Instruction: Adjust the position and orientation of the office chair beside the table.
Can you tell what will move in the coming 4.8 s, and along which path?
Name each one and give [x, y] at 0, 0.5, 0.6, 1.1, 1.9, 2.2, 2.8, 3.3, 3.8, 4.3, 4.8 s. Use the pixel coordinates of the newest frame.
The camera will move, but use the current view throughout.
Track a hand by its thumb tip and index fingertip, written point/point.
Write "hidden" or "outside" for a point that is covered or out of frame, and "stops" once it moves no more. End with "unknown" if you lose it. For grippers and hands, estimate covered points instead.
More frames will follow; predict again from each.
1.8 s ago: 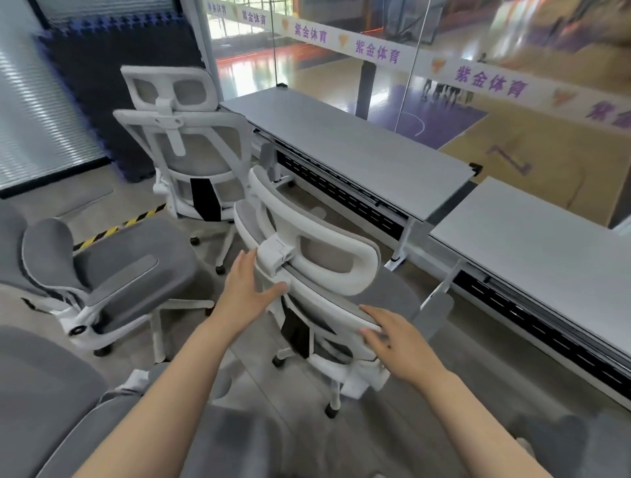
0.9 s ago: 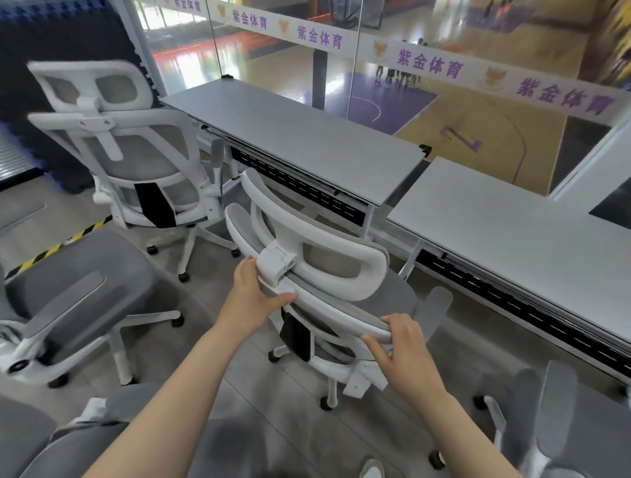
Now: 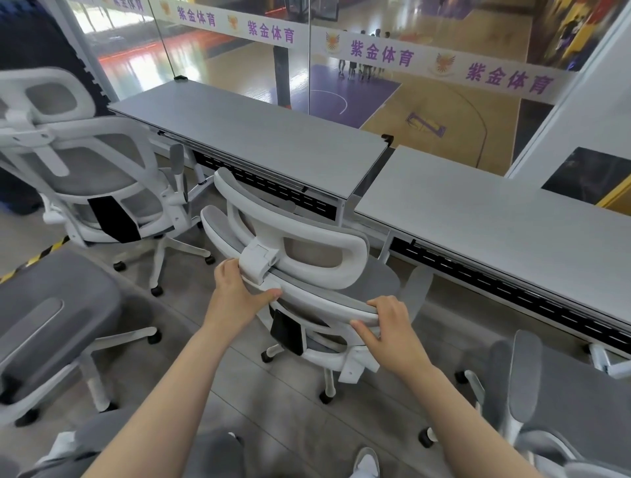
grey mesh office chair with white frame: [94, 448] [94, 448] [94, 448] [94, 448] [94, 448] [94, 448] outside outside outside outside outside
left hand: [279, 290]/[245, 262] [277, 293]/[242, 265] [278, 293]/[243, 265] [254, 319]/[228, 285] outside outside unknown
right hand: [353, 320]/[365, 308] [352, 321]/[365, 309] [353, 322]/[366, 309] [356, 340]/[373, 302] outside outside unknown

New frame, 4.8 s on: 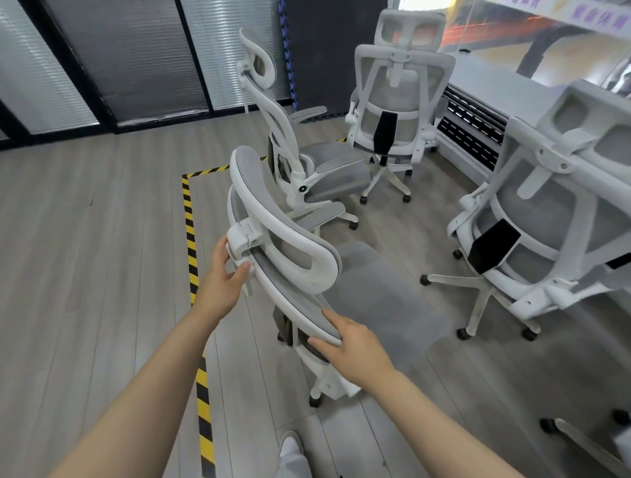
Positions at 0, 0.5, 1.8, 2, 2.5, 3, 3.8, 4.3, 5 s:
grey mesh office chair with white frame: [315, 291] [320, 289] [382, 298] [380, 292] [383, 280] [386, 273] [387, 271] [396, 279] [396, 279]
left hand: [251, 260]/[233, 231] [265, 254]/[246, 227] [351, 241]/[334, 218] [349, 236]/[332, 214] [360, 227]/[342, 205] [370, 216]/[350, 195] [368, 213]/[349, 192] [385, 288]/[390, 265] outside
right hand: [311, 336]/[324, 305] [319, 333]/[331, 305] [408, 320]/[411, 295] [405, 314]/[409, 291] [415, 299]/[419, 277] [419, 283]/[425, 264] [415, 281]/[430, 267] [474, 381]/[511, 368] unknown

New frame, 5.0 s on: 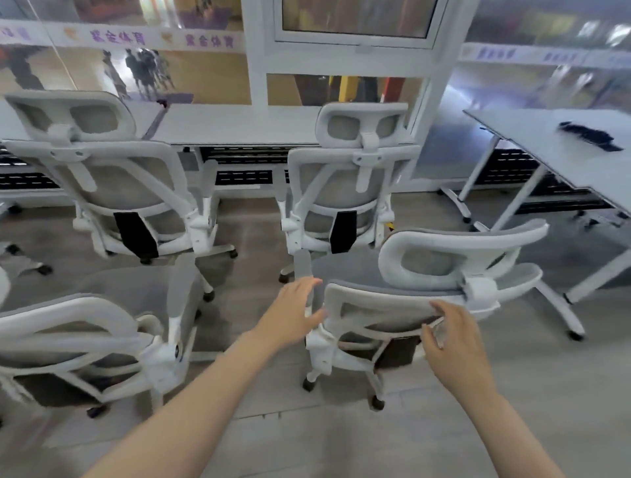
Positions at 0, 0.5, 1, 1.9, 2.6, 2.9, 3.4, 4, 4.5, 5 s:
grey mesh office chair with white frame: [399, 310] [422, 305] [429, 302] outside stops
left hand: [325, 307]/[319, 275] [383, 303]/[374, 284] [382, 298]/[373, 288] [308, 313]/[304, 286] outside outside outside unknown
right hand: [424, 329]/[432, 304] [457, 299]/[479, 284] [456, 297]/[476, 278] [410, 316]/[445, 281] outside outside outside unknown

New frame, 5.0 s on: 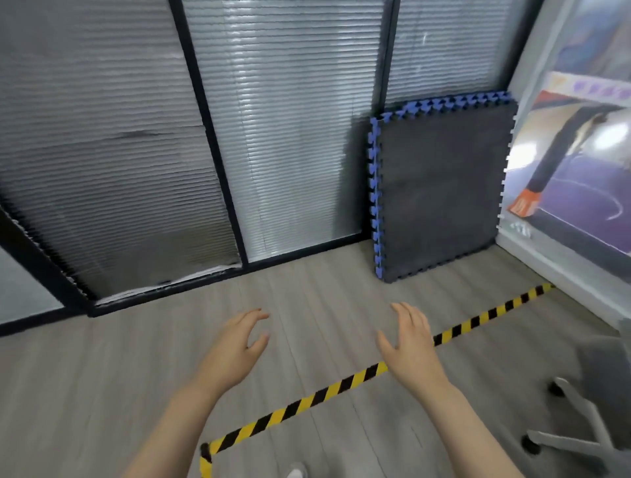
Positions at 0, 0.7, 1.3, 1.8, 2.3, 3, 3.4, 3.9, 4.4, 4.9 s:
grey mesh office chair with white frame: [606, 384] [606, 384] [606, 384] outside outside outside outside outside outside outside
left hand: [266, 332]/[269, 313] [503, 256]/[511, 249] outside outside outside outside outside outside outside outside
right hand: [378, 328]/[395, 302] [599, 318]/outside outside outside outside outside outside outside outside outside

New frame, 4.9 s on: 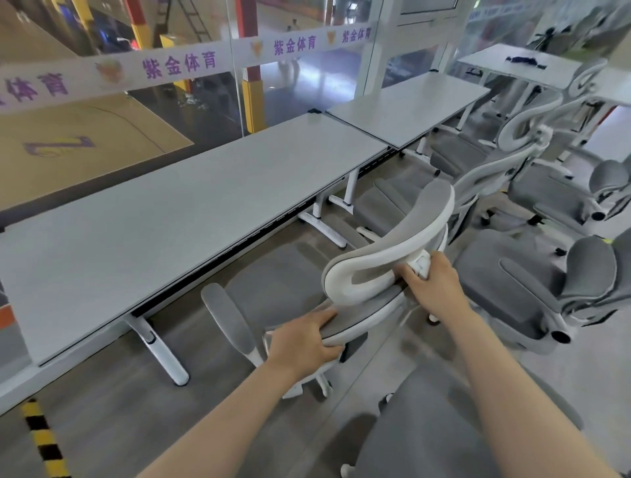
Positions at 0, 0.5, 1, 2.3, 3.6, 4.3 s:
grey mesh office chair with white frame: [335, 301] [333, 304] [324, 302] [329, 310] [437, 436] [437, 436]
grey mesh office chair with white frame: [463, 439] [463, 439] [463, 439] [463, 439] outside outside
left hand: [344, 341]/[338, 304] [351, 350]/[344, 313] [337, 346]/[335, 309] [338, 352]/[331, 318] outside outside
right hand: [396, 264]/[418, 265] [400, 260]/[419, 264] [389, 258]/[410, 262] [394, 270]/[413, 260] outside outside

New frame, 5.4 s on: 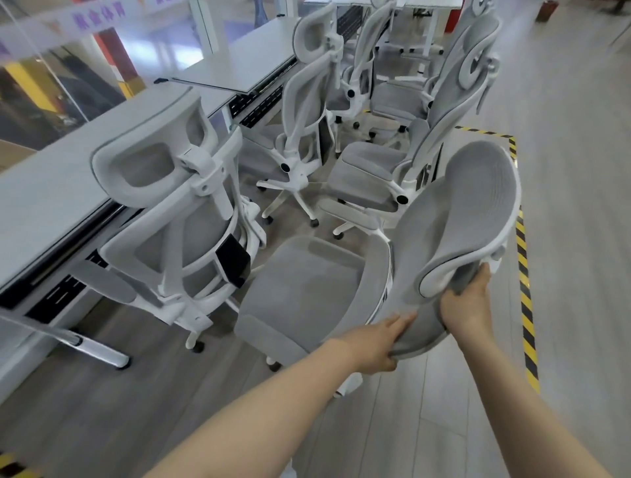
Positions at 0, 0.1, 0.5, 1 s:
left hand: [389, 363]/[413, 310] [392, 357]/[414, 305] [406, 352]/[420, 298] [411, 347]/[418, 296]
right hand: [448, 284]/[478, 257] [448, 282]/[478, 253] [451, 268]/[480, 240] [450, 262]/[481, 237]

